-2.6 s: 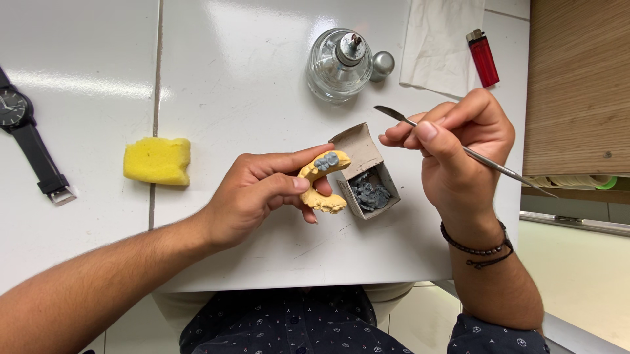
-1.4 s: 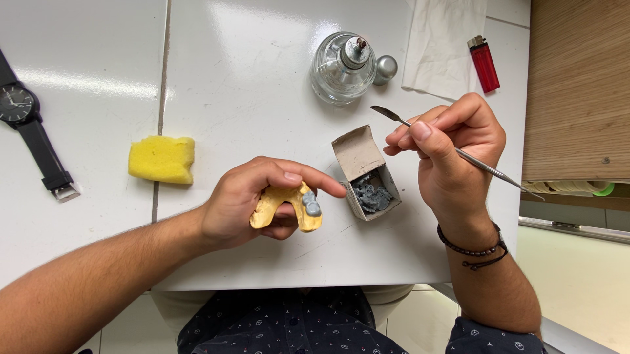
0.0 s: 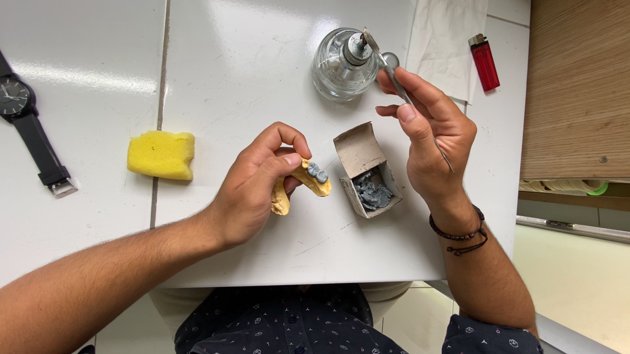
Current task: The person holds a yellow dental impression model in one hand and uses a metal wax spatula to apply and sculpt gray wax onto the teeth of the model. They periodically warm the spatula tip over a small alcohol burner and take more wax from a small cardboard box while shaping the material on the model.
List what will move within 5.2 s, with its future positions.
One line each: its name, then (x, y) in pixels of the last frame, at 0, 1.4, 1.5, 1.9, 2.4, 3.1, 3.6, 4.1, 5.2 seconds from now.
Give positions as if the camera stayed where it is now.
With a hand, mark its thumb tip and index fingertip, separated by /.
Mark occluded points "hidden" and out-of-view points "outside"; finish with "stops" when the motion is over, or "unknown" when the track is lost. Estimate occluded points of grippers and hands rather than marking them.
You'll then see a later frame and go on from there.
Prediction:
yellow dental model with gray wax: (300, 179) (291, 163) (291, 163) (293, 162) (301, 153) (325, 155) stops
metal wax spatula: (411, 102) (467, 140) (461, 145) (442, 147) (471, 134) (440, 195) (430, 195) (429, 196) (428, 200)
left hand: (294, 158)/(307, 160) (283, 139)/(297, 146) (283, 138)/(297, 145) (282, 136)/(305, 141) (285, 132)/(310, 128) (317, 174)/(327, 131) stops
right hand: (404, 106)/(399, 72) (418, 142)/(445, 143) (414, 155)/(440, 154) (394, 161)/(418, 160) (419, 135)/(439, 134) (394, 160)/(417, 170) (378, 163)/(401, 168) (378, 162)/(400, 170) (376, 164)/(398, 177)

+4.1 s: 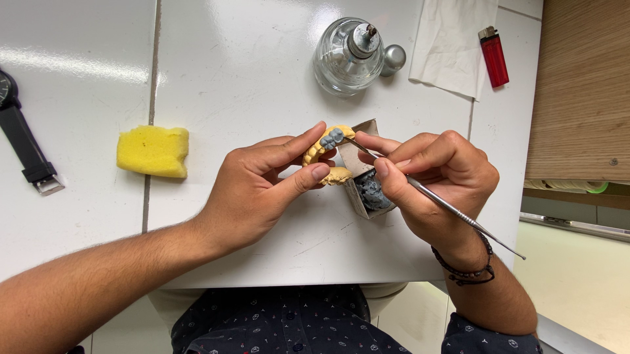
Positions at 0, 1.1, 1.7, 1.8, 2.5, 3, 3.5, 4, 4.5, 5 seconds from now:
yellow dental model with gray wax: (325, 151) (324, 151) (325, 151) (325, 151) (325, 155) (320, 159) (311, 160) (319, 160) (323, 161) (335, 157)
metal wax spatula: (433, 197) (432, 202) (436, 199) (436, 199) (437, 195) (437, 188) (439, 186) (437, 204) (443, 177) (436, 159)
left hand: (319, 172)/(330, 128) (318, 171)/(329, 127) (319, 172)/(330, 127) (319, 171)/(330, 127) (315, 167)/(328, 131) (303, 145)/(324, 133) (285, 127)/(327, 135) (298, 140)/(331, 131) (302, 146)/(331, 131) (318, 166)/(337, 132)
right hand: (380, 160)/(403, 169) (379, 163)/(402, 176) (382, 159)/(406, 168) (382, 159)/(406, 168) (389, 157)/(409, 166) (393, 153)/(412, 163) (404, 154)/(420, 159) (393, 164)/(414, 173) (430, 150)/(437, 138) (382, 149)/(398, 131)

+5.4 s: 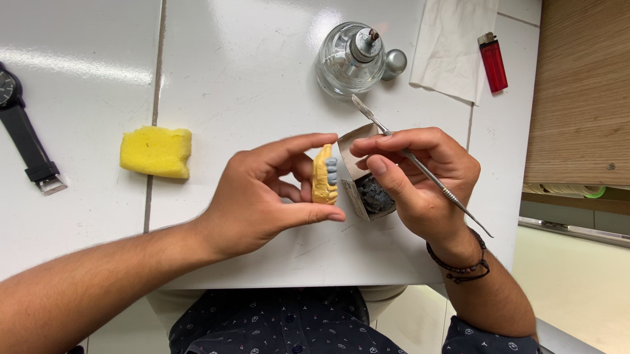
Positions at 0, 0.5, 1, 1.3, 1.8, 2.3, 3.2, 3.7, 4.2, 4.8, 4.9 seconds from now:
yellow dental model with gray wax: (325, 175) (308, 168) (309, 168) (308, 161) (306, 158) (304, 157) (305, 155) (313, 151) (306, 142) (309, 153) (310, 159)
metal wax spatula: (421, 166) (429, 162) (421, 112) (421, 105) (419, 104) (417, 102) (419, 100) (435, 118) (458, 158) (493, 149) (502, 140)
left hand: (333, 219)/(335, 139) (325, 193)/(294, 139) (326, 193)/(298, 138) (324, 188)/(298, 133) (323, 185)/(296, 128) (323, 183)/(294, 128) (323, 183)/(298, 123) (326, 185)/(310, 107) (319, 177)/(305, 102) (318, 183)/(315, 113) (317, 189)/(321, 120)
right hand: (375, 160)/(382, 142) (430, 144)/(385, 139) (423, 115)/(420, 104) (425, 110)/(420, 95) (422, 107)/(418, 93) (418, 107)/(416, 92) (412, 104)/(420, 87) (418, 109)/(435, 105) (425, 166)/(436, 162) (463, 147)/(461, 142) (493, 132)/(480, 131)

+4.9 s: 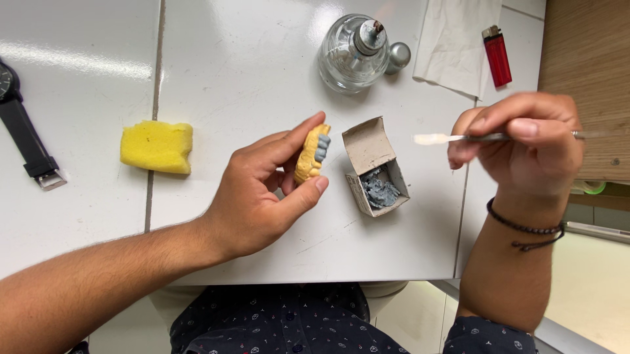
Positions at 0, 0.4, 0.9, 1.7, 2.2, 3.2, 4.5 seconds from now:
yellow dental model with gray wax: (312, 154) (316, 189) (314, 178) (314, 184) stops
metal wax spatula: (507, 137) (459, 190) (441, 205) (431, 219) (434, 219) (432, 223) (438, 223)
left hand: (319, 185)/(323, 116) (293, 198)/(346, 167) (302, 194)/(339, 151) (309, 202)/(338, 149) (307, 204)/(339, 153) stops
right hand: (499, 128)/(485, 127) (434, 178)/(445, 177) (394, 178)/(413, 183) (375, 191)/(396, 205) (376, 191)/(397, 202) (372, 192)/(394, 202) (378, 191)/(398, 203)

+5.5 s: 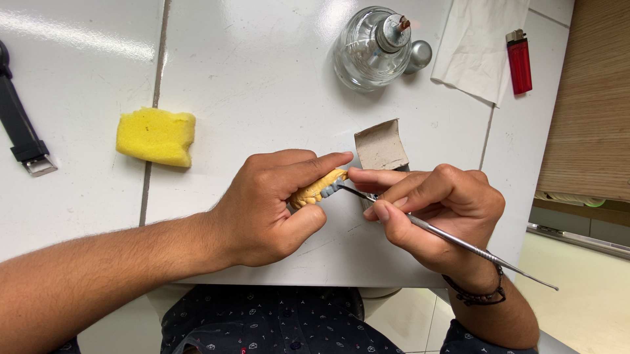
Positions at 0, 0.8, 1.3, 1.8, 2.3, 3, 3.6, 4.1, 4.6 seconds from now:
yellow dental model with gray wax: (319, 187) (316, 186) (320, 180) (313, 195) (329, 152) (319, 201) (315, 196) (316, 191) (320, 190)
metal wax spatula: (445, 236) (445, 217) (439, 225) (433, 201) (412, 197) (430, 196) (399, 209) (395, 206) (395, 204)
left hand: (310, 207)/(348, 158) (294, 184)/(351, 172) (299, 186)/(350, 163) (297, 172)/(357, 182) (333, 169)/(338, 122) (302, 187)/(362, 184) (299, 190)/(352, 186) (299, 190)/(350, 183) (301, 202)/(356, 176)
right hand: (388, 200)/(407, 213) (401, 187)/(418, 189) (396, 188)/(414, 197) (368, 189)/(385, 172) (369, 182)/(383, 162) (385, 187)/(388, 159) (338, 205)/(361, 184) (338, 204)/(359, 183) (341, 198)/(362, 183)

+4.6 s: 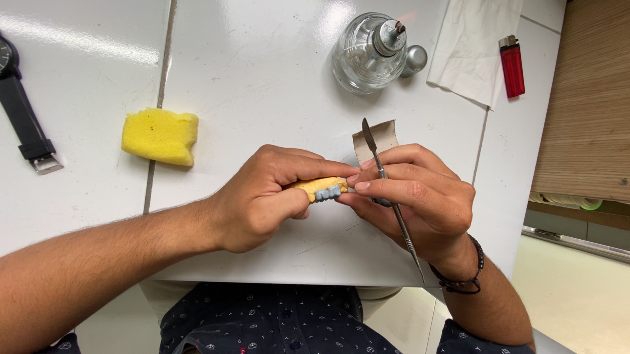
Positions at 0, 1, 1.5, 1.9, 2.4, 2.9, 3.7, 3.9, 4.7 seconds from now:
metal wax spatula: (394, 204) (395, 190) (459, 156) (447, 106) (441, 106) (441, 105) (483, 156) (485, 170) (502, 166)
left hand: (301, 202)/(355, 176) (298, 169)/(357, 167) (296, 175)/(354, 162) (295, 175)/(357, 160) (294, 179)/(356, 163) stops
right hand: (340, 198)/(361, 182) (348, 181)/(365, 160) (452, 137)/(462, 128) (439, 103)/(444, 97) (430, 104)/(434, 95) (429, 104)/(434, 93) (471, 156)/(453, 155) (434, 187)/(446, 183) (445, 174)/(455, 167)

